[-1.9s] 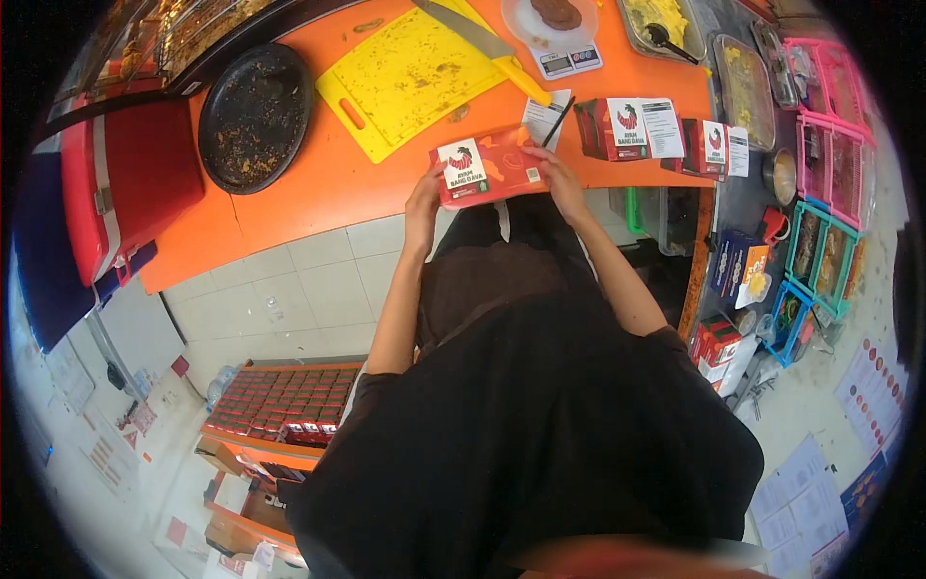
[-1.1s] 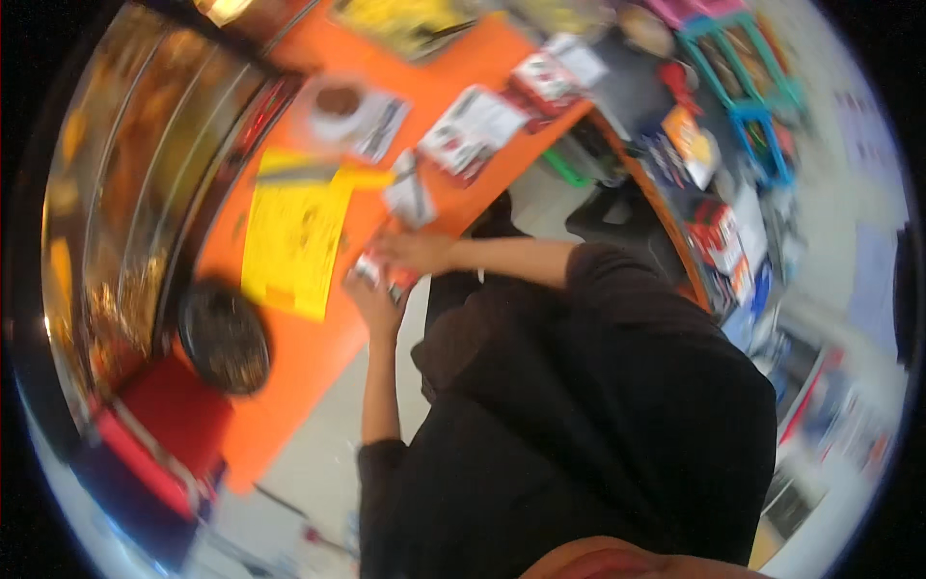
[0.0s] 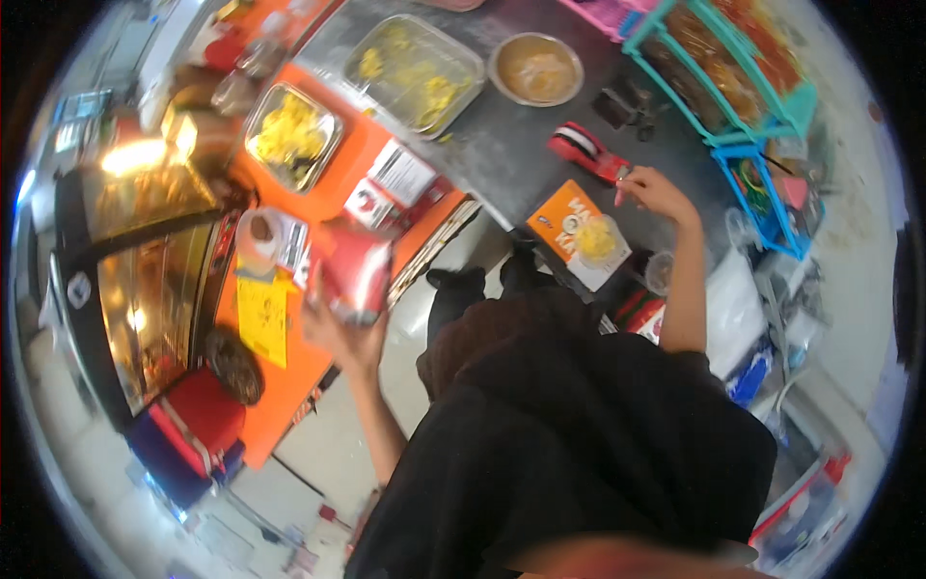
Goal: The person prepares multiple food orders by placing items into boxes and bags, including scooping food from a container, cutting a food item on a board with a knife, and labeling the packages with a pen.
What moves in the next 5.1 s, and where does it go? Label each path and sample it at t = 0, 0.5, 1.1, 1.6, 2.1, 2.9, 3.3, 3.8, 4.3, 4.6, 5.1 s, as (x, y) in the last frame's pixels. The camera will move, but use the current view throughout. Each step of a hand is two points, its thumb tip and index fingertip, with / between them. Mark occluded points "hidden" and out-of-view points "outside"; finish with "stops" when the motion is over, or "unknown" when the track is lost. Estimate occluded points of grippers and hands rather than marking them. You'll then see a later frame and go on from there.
red takeaway box with rooster logo: (352, 271) (371, 262) (302, 359) (301, 354) (301, 354) (301, 354) (301, 354) (301, 354) (301, 354) (314, 349) (316, 341)
white paper order receipt: (313, 300) (313, 300) (323, 282) (279, 332) (412, 251) (541, 238) (487, 226) (339, 240) (300, 341) (322, 329) (307, 336)
left hand: (384, 296)/(320, 265) (397, 307)/(335, 270) (319, 374)/(285, 351) (288, 326)/(267, 310) (400, 261)/(393, 231) (539, 239)/(504, 154) (486, 248)/(484, 205) (372, 271)/(314, 230) (277, 332)/(276, 328) (298, 315)/(295, 306) (322, 353)/(287, 329)
right hand: (612, 186)/(616, 200) (396, 292)/(391, 262) (324, 302)/(320, 295) (309, 340)/(301, 325) (605, 174)/(606, 173) (564, 165)/(561, 150) (609, 188)/(606, 186) (525, 227)/(526, 238) (323, 357)/(332, 369) (338, 344)/(343, 353) (339, 334)/(344, 339)

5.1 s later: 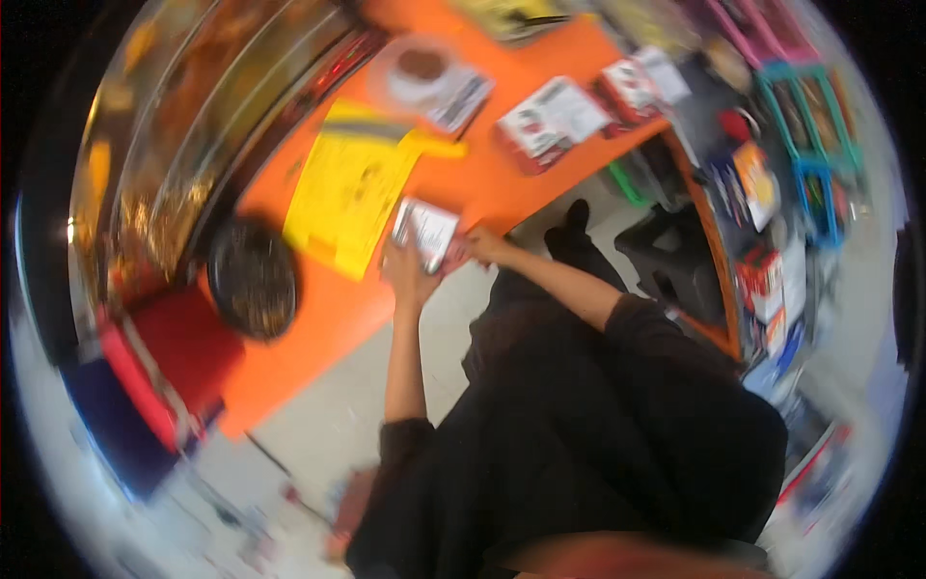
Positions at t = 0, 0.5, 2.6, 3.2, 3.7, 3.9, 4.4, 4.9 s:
red takeaway box with rooster logo: (431, 243) (447, 209) (430, 218) stops
white paper order receipt: (427, 232) (446, 195) (462, 186) stops
stack of brown meat patties: (421, 64) (421, 64) hidden (337, 180) (321, 210) (329, 214) (337, 213) (337, 213)
large knife with yellow handle: (394, 136) (394, 136) (394, 136) (394, 136) (394, 136) (394, 136) (377, 131) (343, 205)
sliding glass door of food warmer: (217, 87) (217, 87) (217, 87) (240, 95) (173, 219) (166, 232) (163, 223) (163, 223)
left hand: (441, 260)/(407, 212) (470, 231)/(432, 176) (426, 186)/(413, 170) (283, 34)/outside (182, 194)/(170, 167) (174, 213)/(162, 187) (230, 265)/(220, 252) (277, 181)/(271, 170)
right hand: (457, 242)/(459, 251) (635, 199)/(626, 208) (413, 82)/(409, 50) (350, 188)/(338, 161) (327, 211)/(312, 182) (352, 215)/(322, 204) (408, 146)/(391, 128) (369, 205)/(373, 197)

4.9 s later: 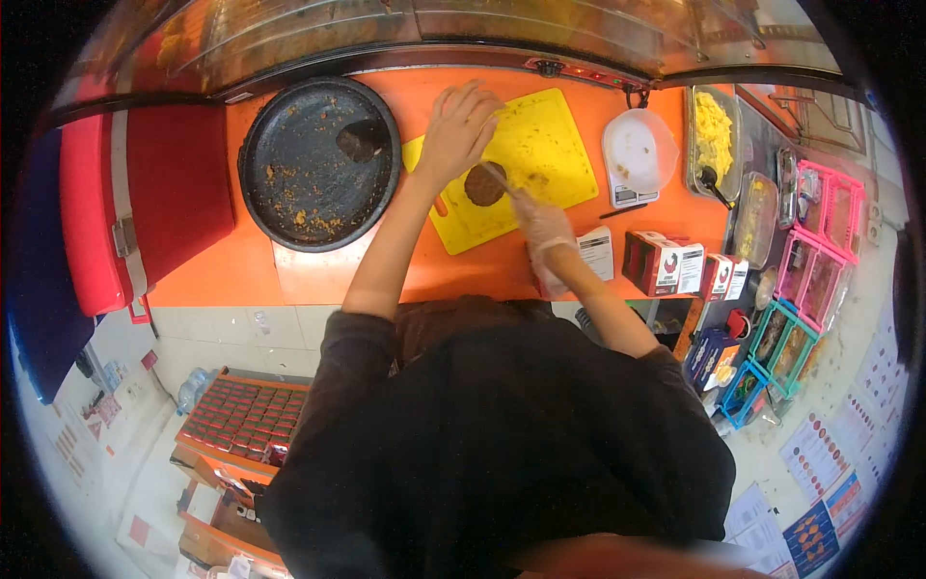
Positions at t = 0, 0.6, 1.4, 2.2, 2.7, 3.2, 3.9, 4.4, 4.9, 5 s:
large knife with yellow handle: (505, 185) (484, 187) (490, 178) (478, 193) (541, 144) stops
small orange, white and green food carton: hidden hidden hidden hidden hidden hidden outside outside (773, 94) (777, 182)
left hand: (491, 116)/(497, 101) (496, 134)/(495, 120) (502, 128)/(500, 112) (496, 147)/(505, 129) (431, 172)/(430, 152) (427, 221)/(430, 209) (483, 227)/(499, 212) (459, 241)/(473, 231) (509, 200)/(519, 197) (576, 168)/(600, 174)
right hand: (520, 201)/(521, 193) (503, 211)/(506, 201) (516, 198)/(516, 186) (496, 220)/(500, 214) (556, 168)/(560, 159) (702, 66)/(700, 66) outside outside (731, 52)/(757, 52) (738, 106)/(764, 96)

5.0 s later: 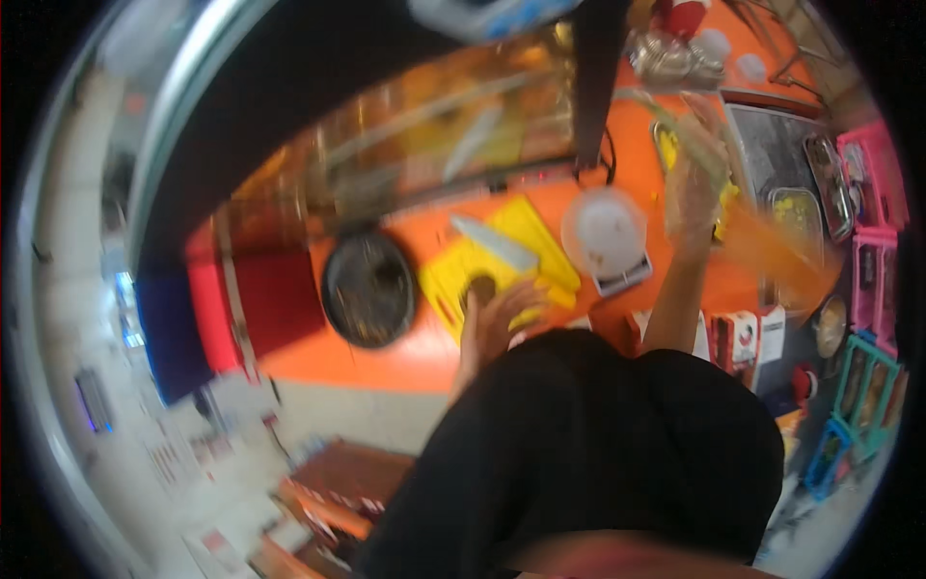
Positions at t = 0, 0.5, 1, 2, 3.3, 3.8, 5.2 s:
stack of brown meat patties: (479, 292) (475, 297) (429, 314) (428, 362) hidden hidden hidden
small orange, white and green food carton: (731, 203) (416, 374) (415, 340) (417, 346) (439, 366) (430, 363) (725, 443)
left hand: (468, 290)/(523, 281) (392, 371)/(406, 359) (391, 340)/(409, 330) (477, 299)/(461, 272) (448, 379)/(449, 362) (421, 341)/(425, 328) (733, 409)/(726, 407)
right hand: (638, 144)/(664, 107) (474, 299)/(480, 262) (432, 320)/(424, 307) (471, 301)/(491, 275) (470, 360)/(472, 341) (446, 349)/(448, 334) (784, 415)/(782, 415)

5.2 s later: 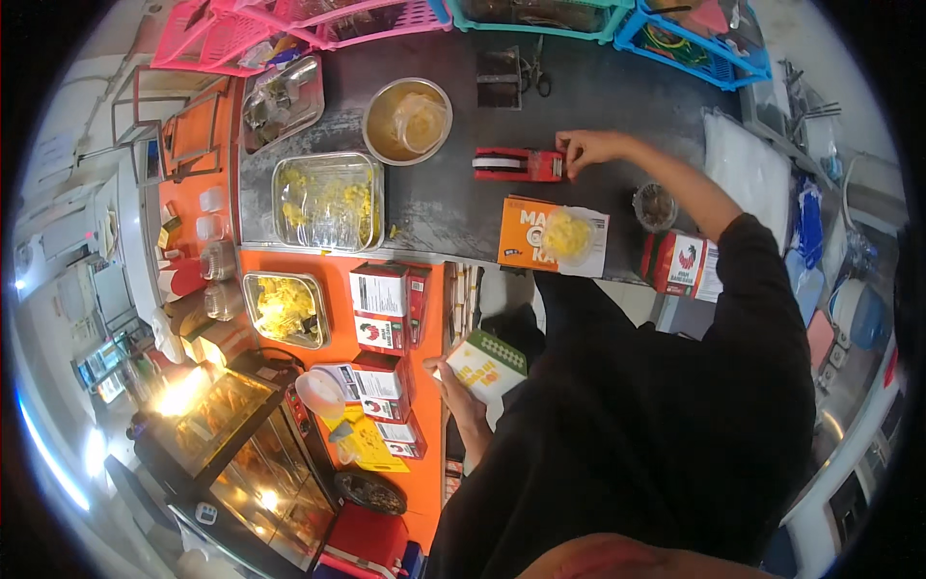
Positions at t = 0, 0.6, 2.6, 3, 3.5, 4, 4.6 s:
small orange, white and green food carton: (485, 371) (551, 300) (544, 236) stops
clear plastic bag: hidden hidden (815, 289) (856, 361) (758, 397) (740, 431) (719, 393)
left hand: (439, 360)/(446, 356) (544, 319)/(526, 295) (760, 229)/(757, 226) (792, 385)/(812, 352) (735, 366)/(733, 364) (694, 375)/(717, 373) (629, 332)/(642, 319)
right hand: (570, 172)/(572, 171) (542, 247)/(543, 188) (858, 267)/(850, 261) (860, 307)/(855, 309) (744, 389)/(751, 377) (739, 415)/(744, 415) (750, 380)/(772, 367)

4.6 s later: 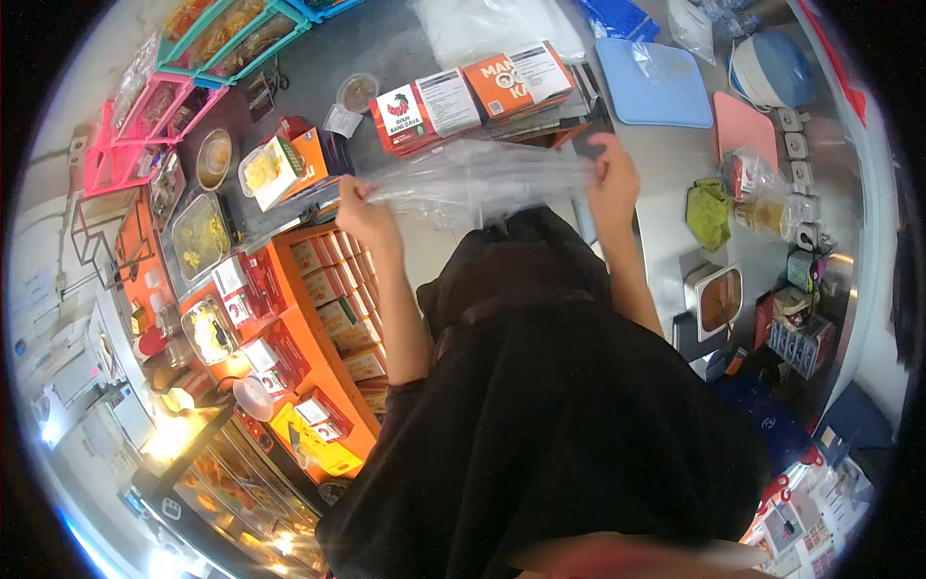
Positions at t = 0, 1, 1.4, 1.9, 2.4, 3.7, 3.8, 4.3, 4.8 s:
clear plastic bag: (480, 181) (616, 155) (686, 182) (692, 162) (692, 162) (680, 162) (685, 159) (689, 159) (689, 166)
orange takeaway box with receipt: (517, 81) (517, 81) (517, 81) (517, 81) (527, 90) (674, 184) (675, 179) stops
left hand: (372, 196)/(368, 176) (557, 176)/(554, 166) (636, 168)/(641, 163) (618, 156)/(625, 96) (507, 125)/(519, 60) (612, 136)/(631, 117) (621, 144)/(641, 126) (632, 143)/(655, 115) (629, 161)/(658, 143)
right hand: (589, 165)/(594, 125) (669, 169)/(667, 118) (670, 190)/(682, 165) (632, 122)/(630, 114) (528, 76)/(530, 76) (703, 190)/(681, 187) (705, 188)/(682, 181) (697, 190)/(695, 186) (687, 215)/(698, 200)

